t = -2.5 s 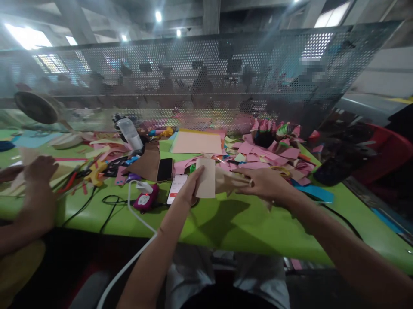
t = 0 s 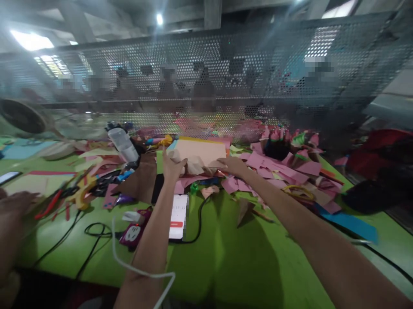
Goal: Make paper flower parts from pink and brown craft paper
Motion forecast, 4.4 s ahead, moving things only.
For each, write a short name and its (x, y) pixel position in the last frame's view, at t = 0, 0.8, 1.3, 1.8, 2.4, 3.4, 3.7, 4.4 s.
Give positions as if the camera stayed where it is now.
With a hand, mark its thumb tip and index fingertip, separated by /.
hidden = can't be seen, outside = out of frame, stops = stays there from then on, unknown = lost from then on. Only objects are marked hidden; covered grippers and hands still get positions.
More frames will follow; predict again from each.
curled beige paper piece: (174, 157) (174, 156) (177, 151) (176, 152) (174, 154) (183, 152) (179, 152) (172, 155)
peach paper sheet: (202, 152) (211, 149) (220, 146) (209, 152) stops
right hand: (220, 169)/(218, 162) (230, 145)/(229, 147) (235, 130)/(238, 135) (206, 167)/(208, 167) (214, 170)/(220, 168) (221, 178)/(222, 176) (225, 172)/(224, 172) (222, 169)/(225, 167)

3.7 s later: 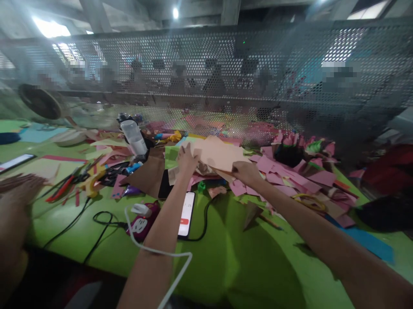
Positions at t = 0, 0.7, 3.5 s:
left hand: (196, 156)/(189, 144) (198, 162)/(198, 149) (241, 194)/(242, 174)
right hand: (233, 173)/(232, 173) (230, 169)/(233, 168) outside

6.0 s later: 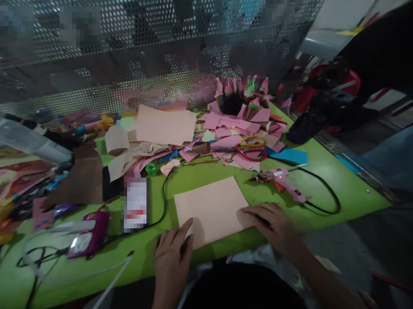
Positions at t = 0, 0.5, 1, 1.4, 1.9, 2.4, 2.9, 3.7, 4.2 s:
left hand: (187, 235)/(191, 220) (188, 240)/(192, 223) (190, 238)/(193, 222) (191, 241)/(194, 223) (190, 238)/(193, 220) (190, 237)/(191, 219) (190, 236)/(191, 219) (216, 257)/(222, 234) (214, 256)/(219, 234)
right hand: (251, 214)/(241, 212) (251, 217)/(242, 214) (254, 218)/(245, 214) (256, 220)/(247, 214) (253, 216)/(244, 213) (253, 214)/(243, 213) (253, 214)/(242, 212) (253, 230)/(239, 215) (245, 251)/(233, 232)

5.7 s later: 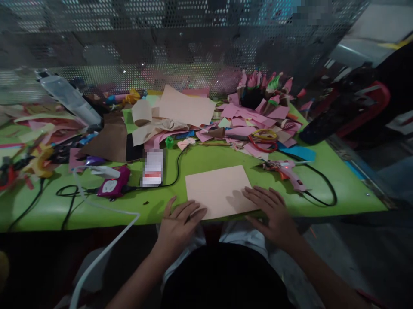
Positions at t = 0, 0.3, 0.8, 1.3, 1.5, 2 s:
folded peach paper sheet: (219, 191) (215, 193) (218, 170) stops
left hand: (194, 217)/(207, 212) (190, 206)/(200, 205) (186, 189)/(200, 187) (200, 196)/(212, 185) stops
right hand: (246, 215)/(241, 195) (253, 203)/(240, 201) (250, 184)/(235, 176) (269, 149)/(258, 143) (266, 145)/(255, 138) (265, 134)/(255, 130)

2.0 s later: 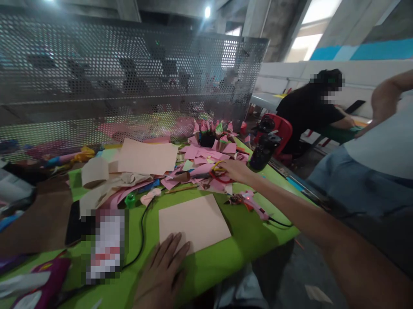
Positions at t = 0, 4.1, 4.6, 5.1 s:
bunch of pink paper scraps: (201, 155) (201, 155) (201, 155) (193, 154)
right hand: (227, 170)/(218, 168) (221, 163)/(219, 159) (220, 162)/(220, 158) (205, 165)/(195, 147)

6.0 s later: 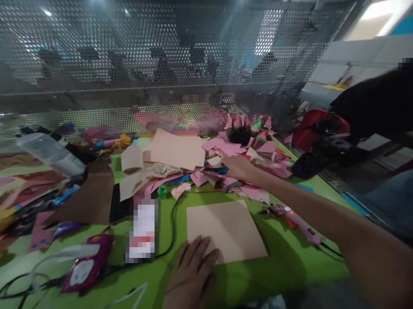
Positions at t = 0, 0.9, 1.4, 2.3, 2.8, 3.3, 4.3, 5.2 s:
blue utility knife: (221, 171) (232, 144) (306, 247) (311, 274) (308, 276) (305, 277) (286, 292) (246, 300)
left hand: (205, 269)/(217, 252) (206, 267)/(218, 254) (228, 254)/(235, 231) (245, 251)/(251, 230) (245, 252)/(253, 231) (245, 252)/(253, 232) (230, 247)/(236, 229) (225, 247)/(233, 228)
right hand: (221, 174)/(223, 169) (229, 143)/(230, 134) (309, 264)/(291, 231) (322, 288)/(299, 255) (318, 289)/(295, 255) (316, 288)/(291, 260) (295, 301)/(272, 271) outside/(237, 281)

